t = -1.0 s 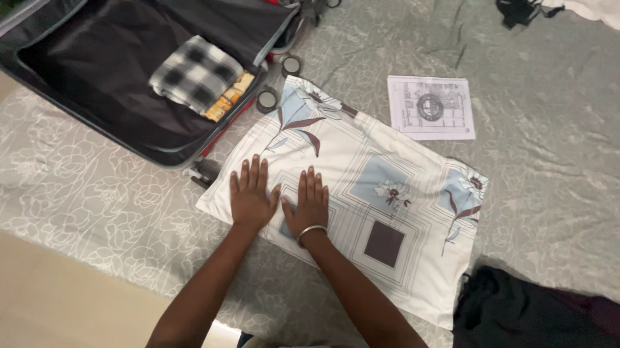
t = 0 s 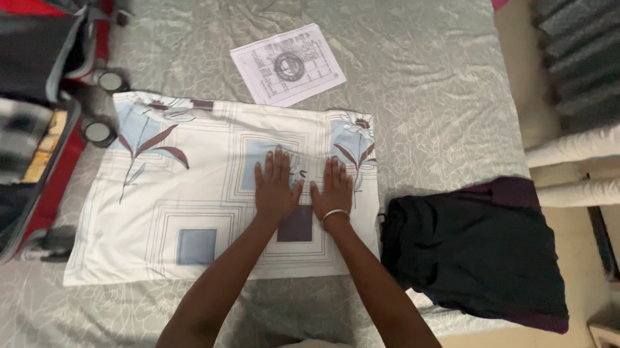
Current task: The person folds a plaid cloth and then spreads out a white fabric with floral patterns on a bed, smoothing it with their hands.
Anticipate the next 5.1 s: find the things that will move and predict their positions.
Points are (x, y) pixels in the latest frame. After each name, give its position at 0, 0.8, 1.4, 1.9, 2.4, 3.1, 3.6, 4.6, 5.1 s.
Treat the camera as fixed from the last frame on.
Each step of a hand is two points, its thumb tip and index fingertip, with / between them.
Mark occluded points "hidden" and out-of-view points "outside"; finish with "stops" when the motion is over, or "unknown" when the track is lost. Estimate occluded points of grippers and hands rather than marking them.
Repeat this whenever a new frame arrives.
left hand: (301, 182)/(284, 153) (287, 129)/(278, 106) (238, 150)/(220, 124) (180, 126)/(161, 107) (251, 143)/(247, 120) (231, 131)/(220, 107) (235, 168)/(214, 145) (256, 211)/(241, 183) (251, 217)/(234, 186)
right hand: (312, 183)/(330, 160) (335, 148)/(358, 133) (296, 167)/(311, 142) (297, 162)/(312, 137) (255, 155)/(263, 126) (315, 134)/(329, 112) (309, 180)/(329, 155) (289, 223)/(305, 193) (281, 220)/(296, 191)

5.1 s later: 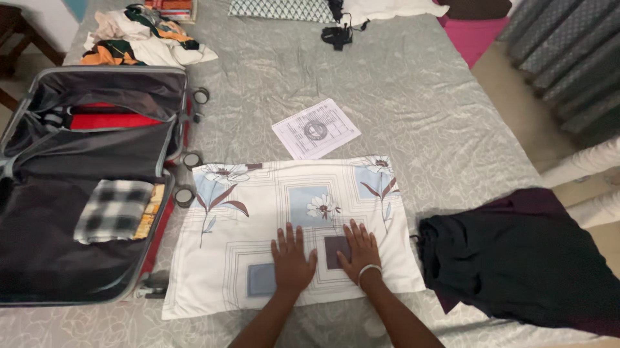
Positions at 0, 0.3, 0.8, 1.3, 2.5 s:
left hand: (314, 252)/(297, 228) (318, 257)/(303, 234) (317, 260)/(303, 238) (313, 262)/(300, 239) (304, 301)/(291, 279)
right hand: (338, 253)/(346, 225) (344, 256)/(352, 228) (344, 255)/(353, 226) (341, 255)/(348, 227) (344, 265)/(352, 239)

